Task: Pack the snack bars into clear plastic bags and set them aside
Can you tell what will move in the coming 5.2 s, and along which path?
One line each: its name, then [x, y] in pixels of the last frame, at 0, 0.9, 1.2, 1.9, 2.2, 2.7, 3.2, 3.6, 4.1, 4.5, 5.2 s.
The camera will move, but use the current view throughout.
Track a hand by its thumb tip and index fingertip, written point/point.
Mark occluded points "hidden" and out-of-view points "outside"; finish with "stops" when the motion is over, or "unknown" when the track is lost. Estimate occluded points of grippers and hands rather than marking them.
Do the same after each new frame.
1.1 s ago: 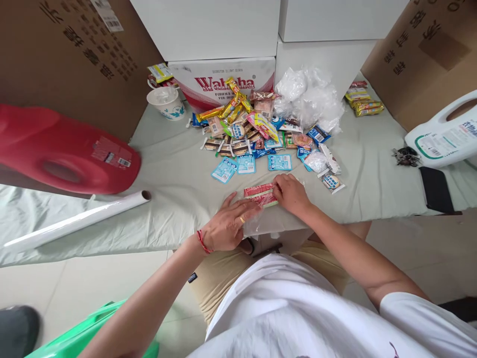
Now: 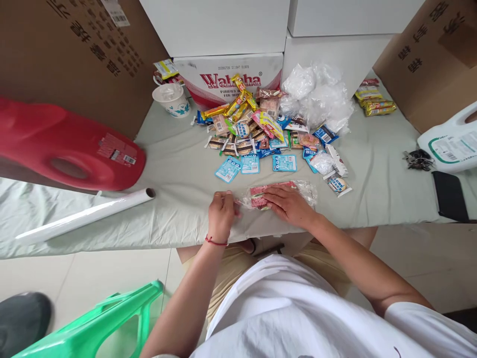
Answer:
red snack bars: [270, 193] [271, 194] [283, 190] [286, 192] [286, 191] [276, 192] [278, 187] [274, 190] [271, 187] [316, 165] [376, 100]
clear plastic wrap sheet: [274, 197] [276, 199] [289, 196] [287, 194] [288, 193] [277, 194] [279, 189] [275, 191] [272, 188] [316, 165] [376, 100]
left hand: [235, 193]/[234, 199] [251, 195]/[240, 203] [267, 191]/[269, 195] [271, 193]/[278, 190] [287, 204]/[291, 193] [284, 204]/[290, 191] unknown
right hand: [268, 205]/[259, 200] [268, 207]/[258, 201] [270, 204]/[258, 199] [300, 185]/[301, 190] [302, 187]/[304, 181] [291, 184]/[290, 186] [272, 208]/[270, 191] [277, 206]/[267, 195] [275, 197]/[270, 194] [330, 168]/[322, 161] [392, 88]/[383, 92]

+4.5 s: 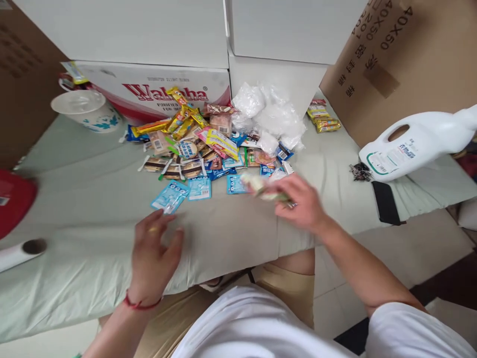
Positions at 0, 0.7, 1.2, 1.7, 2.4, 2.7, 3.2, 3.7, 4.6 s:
red snack bars: [267, 190] [324, 119] [323, 113] stops
clear plastic wrap sheet: [267, 190] [324, 119] [323, 113] stops
clear plastic wrap sheet: [277, 176] [277, 176] [277, 176] [242, 188] [245, 183] [247, 184] [228, 191] stops
white paper cup with blue print: [86, 110] [86, 110] [86, 110] [86, 110] [86, 110] [86, 110] [84, 120] [205, 213] [206, 202]
crumpled clear plastic wad: [79, 102] [79, 102] [79, 102] [79, 102] [79, 102] [79, 102] [78, 115] [201, 214] [247, 131]
right hand: [280, 194]/[272, 187] [335, 109]/[328, 112] [314, 138]/[312, 139] [236, 196]/[234, 195] [248, 193]/[252, 196] [252, 192]/[255, 195] [255, 194]/[249, 185] [198, 223]/[188, 203] [243, 143]/[243, 121]

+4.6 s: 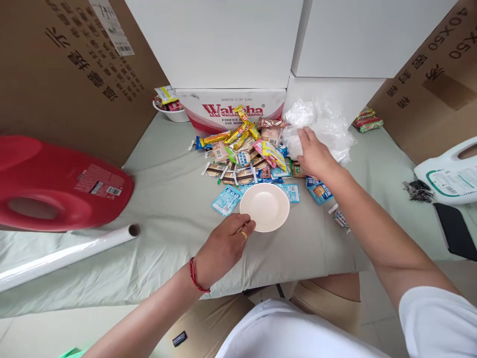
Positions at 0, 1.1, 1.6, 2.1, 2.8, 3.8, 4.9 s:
white paper cup with blue print: [265, 208] [381, 96] hidden hidden hidden hidden hidden
white plastic bowl: [172, 109] [172, 109] [172, 109] [167, 108] [179, 164] [286, 130] [370, 123]
bunch of assorted snack packets: [168, 98] [168, 98] [168, 98] [165, 98] [172, 148] hidden [258, 131]
left hand: [247, 230]/[259, 227] [210, 245]/[215, 239] [171, 154]/[173, 151] [190, 126]/[179, 115] [179, 191]/[172, 189] [255, 155]/[276, 153] [324, 230]/[328, 223]
right hand: [296, 155]/[296, 133] [376, 119]/[382, 116] [360, 218]/[358, 210] stops

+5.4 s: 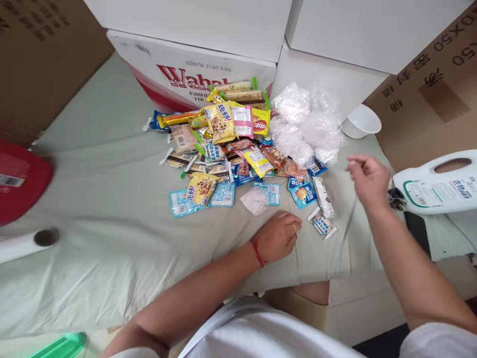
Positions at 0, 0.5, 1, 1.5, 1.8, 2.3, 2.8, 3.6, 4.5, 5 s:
clear plastic wrap sheet: [255, 201] [243, 202] [245, 198] [263, 215] [261, 219] [257, 211] [259, 221] [256, 220] [256, 214] [248, 211]
left hand: [294, 234]/[302, 234] [230, 195]/[233, 190] [225, 190]/[222, 194] [239, 207]/[241, 206] [246, 203]/[239, 196] [242, 204]/[237, 208] [237, 204]/[239, 205] [239, 206]/[229, 192] [249, 222]/[250, 223] [255, 231]/[253, 231]
right hand: [351, 161]/[347, 159] [255, 203]/[250, 203] [264, 208]/[258, 207] [269, 198]/[266, 195] [255, 209]/[259, 209] [266, 204]/[269, 206] [269, 200]/[267, 196] [269, 216]/[265, 210] [271, 220]/[270, 216] [256, 236]/[262, 227]

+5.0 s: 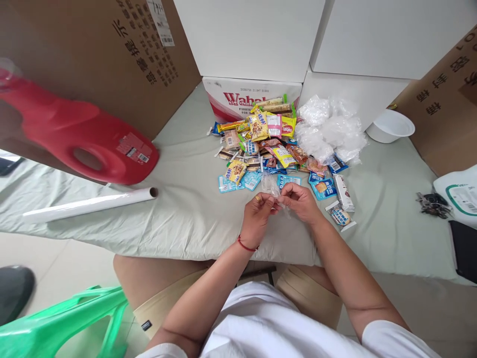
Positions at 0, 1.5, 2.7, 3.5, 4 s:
clear plastic wrap sheet: [272, 189] [263, 210] [270, 201] [279, 215] [272, 217]
left hand: [276, 195]/[275, 201] [263, 216]/[264, 219] [253, 211]/[254, 217] [252, 208]/[252, 214] [238, 211]/[232, 213]
right hand: [277, 199]/[282, 199] [263, 221]/[268, 225] [287, 213]/[288, 213] [298, 213]/[297, 213] [314, 231]/[313, 228]

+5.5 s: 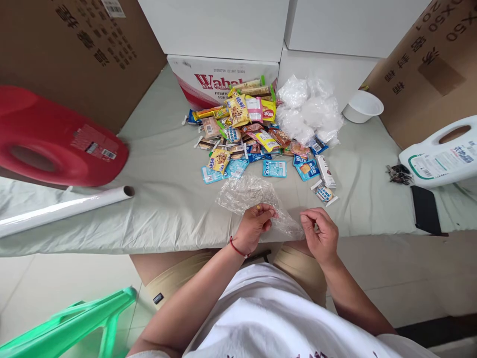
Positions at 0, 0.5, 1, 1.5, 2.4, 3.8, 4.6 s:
clear plastic wrap sheet: [257, 202] [252, 198] [255, 198] [256, 195] [263, 202] [270, 215] [270, 210]
left hand: [277, 210]/[273, 212] [274, 209]/[271, 212] [282, 213]/[277, 217] [255, 206]/[253, 210] [244, 199]/[244, 212] [253, 186]/[251, 188] [228, 176]/[230, 183]
right hand: [303, 217]/[299, 217] [284, 221]/[281, 223] [287, 215]/[282, 216] [298, 207]/[295, 206] [286, 197]/[285, 202] [278, 194]/[282, 201] [296, 194]/[292, 178]

